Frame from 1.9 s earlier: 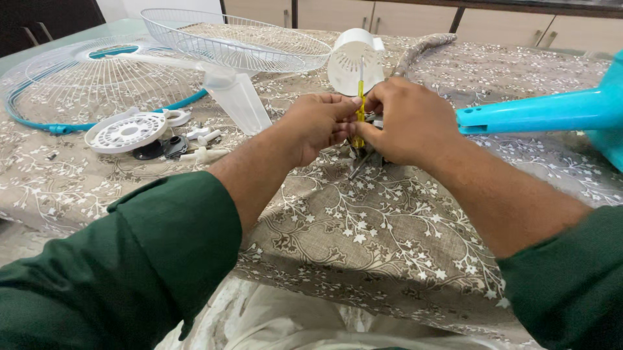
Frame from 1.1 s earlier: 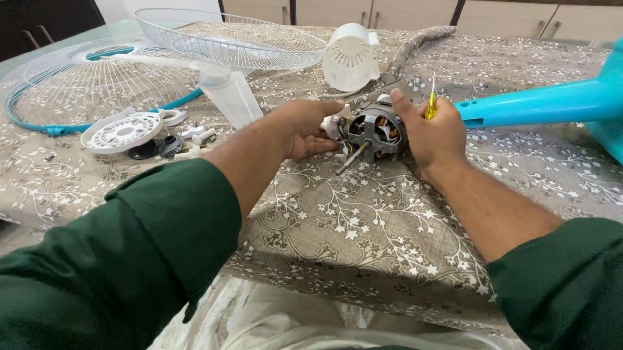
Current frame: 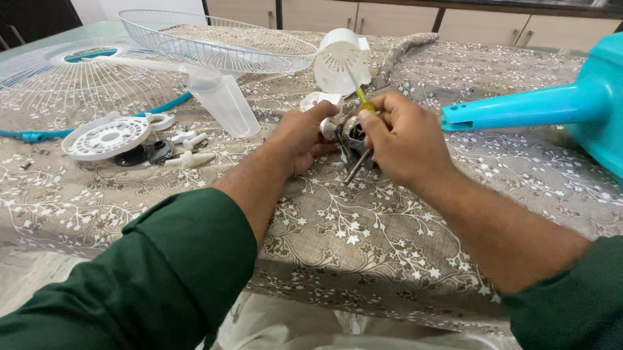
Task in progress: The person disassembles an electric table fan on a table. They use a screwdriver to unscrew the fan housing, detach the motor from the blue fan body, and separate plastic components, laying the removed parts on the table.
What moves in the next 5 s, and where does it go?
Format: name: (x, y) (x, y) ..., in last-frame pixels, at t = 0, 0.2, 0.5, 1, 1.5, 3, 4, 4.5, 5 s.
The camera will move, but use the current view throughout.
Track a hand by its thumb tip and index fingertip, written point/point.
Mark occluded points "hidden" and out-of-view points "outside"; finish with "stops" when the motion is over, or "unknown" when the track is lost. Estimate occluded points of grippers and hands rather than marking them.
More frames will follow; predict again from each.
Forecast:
yellow-handled screwdriver: (365, 100) (387, 78) (379, 79) (408, 112) (430, 64) (376, 141) (375, 139) (375, 141) (372, 132)
grey fan motor with white bracket: (358, 139) (369, 133) (370, 133) (382, 133) (386, 112) (376, 124) stops
flat brass-coloured link strip: hidden (352, 98) (346, 90) (346, 103) (343, 82) (340, 110) stops
left hand: (335, 107)/(333, 117) (337, 116)/(333, 111) (337, 123)/(336, 105) (341, 118)/(337, 109) (340, 99)/(337, 95) (330, 111)/(329, 110) (329, 112)/(329, 111) (330, 111)/(327, 112) (333, 111)/(333, 107)
right hand: (364, 114)/(364, 115) (386, 89)/(380, 101) (380, 90)/(375, 102) (385, 175)/(404, 115) (375, 97)/(406, 74) (379, 150)/(388, 140) (389, 139)/(393, 150) (389, 138)/(394, 152) (377, 137)/(395, 139)

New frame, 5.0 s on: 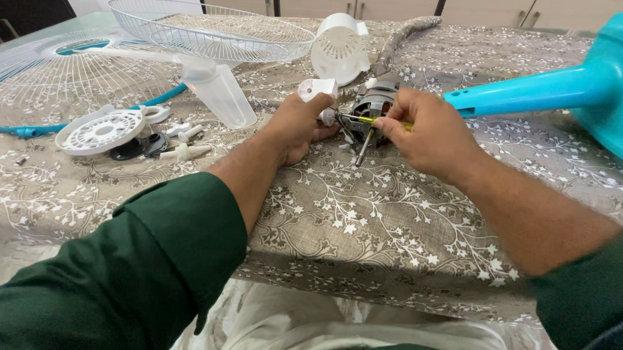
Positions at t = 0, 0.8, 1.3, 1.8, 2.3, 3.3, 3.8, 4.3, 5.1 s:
grey fan motor with white bracket: (373, 112) (374, 112) (374, 113) (374, 114) (376, 112) (373, 113) (366, 114) (360, 117) (358, 118)
left hand: (332, 100)/(332, 96) (329, 97)/(327, 98) (330, 99)/(326, 97) (328, 98)/(327, 95) (328, 98)/(323, 100) (327, 97)/(326, 97) (328, 99)/(328, 98) (322, 90)/(315, 95) (331, 120)/(337, 106)
right hand: (378, 125)/(396, 127) (380, 124)/(400, 110) (391, 112)/(411, 113) (397, 95)/(410, 102) (399, 95)/(408, 103) (380, 118)/(400, 99) (370, 126)/(384, 98) (370, 126)/(372, 105) (361, 121)/(371, 107)

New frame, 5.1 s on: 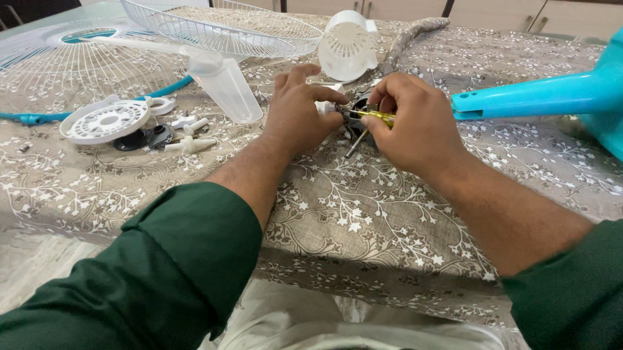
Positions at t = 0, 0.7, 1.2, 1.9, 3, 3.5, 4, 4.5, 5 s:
yellow-handled screwdriver: (379, 116) (429, 97) (420, 112) (410, 113) (410, 119) (410, 119) (406, 120) (407, 120) (410, 125)
grey fan motor with white bracket: (362, 117) (373, 124) stops
flat brass-coloured link strip: hidden hidden (339, 106) (242, 115) (258, 123) (259, 123) (260, 119) (268, 112) (265, 116)
left hand: (335, 119)/(341, 104) (338, 111)/(334, 106) (335, 99)/(330, 101) (215, 90)/(211, 85) (237, 125)/(245, 118) (233, 130)/(244, 108) (247, 129)/(245, 126) (246, 122)/(242, 116) (243, 119)/(240, 110)
right hand: (366, 121)/(377, 106) (438, 82)/(443, 82) (424, 99)/(427, 101) (411, 105)/(417, 107) (412, 110)/(416, 110) (411, 111)/(416, 110) (408, 110)/(413, 111) (408, 109)/(413, 111) (411, 114)/(415, 115)

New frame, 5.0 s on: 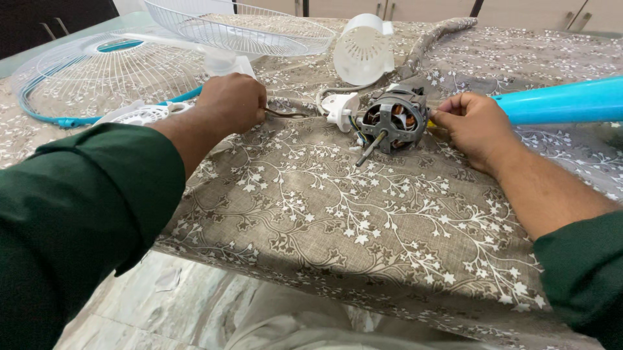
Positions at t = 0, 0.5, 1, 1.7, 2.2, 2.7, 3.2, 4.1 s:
yellow-handled screwdriver: (431, 124) (437, 103) (367, 109) (123, 98) (172, 98) (202, 109) (199, 110) (193, 113)
left hand: (262, 118)/(260, 109) (255, 121)/(254, 120) (350, 122)/(340, 90) (124, 107)/(117, 102) (170, 104)/(164, 103) (191, 115)/(174, 114) (263, 106)/(256, 107) (348, 123)/(344, 94)
right hand: (433, 114)/(437, 114) (442, 109)/(447, 103) (369, 117)/(374, 99) (270, 206)/(265, 163) (263, 208)/(268, 173) (265, 208)/(270, 174) (301, 182)/(300, 150) (382, 132)/(416, 109)

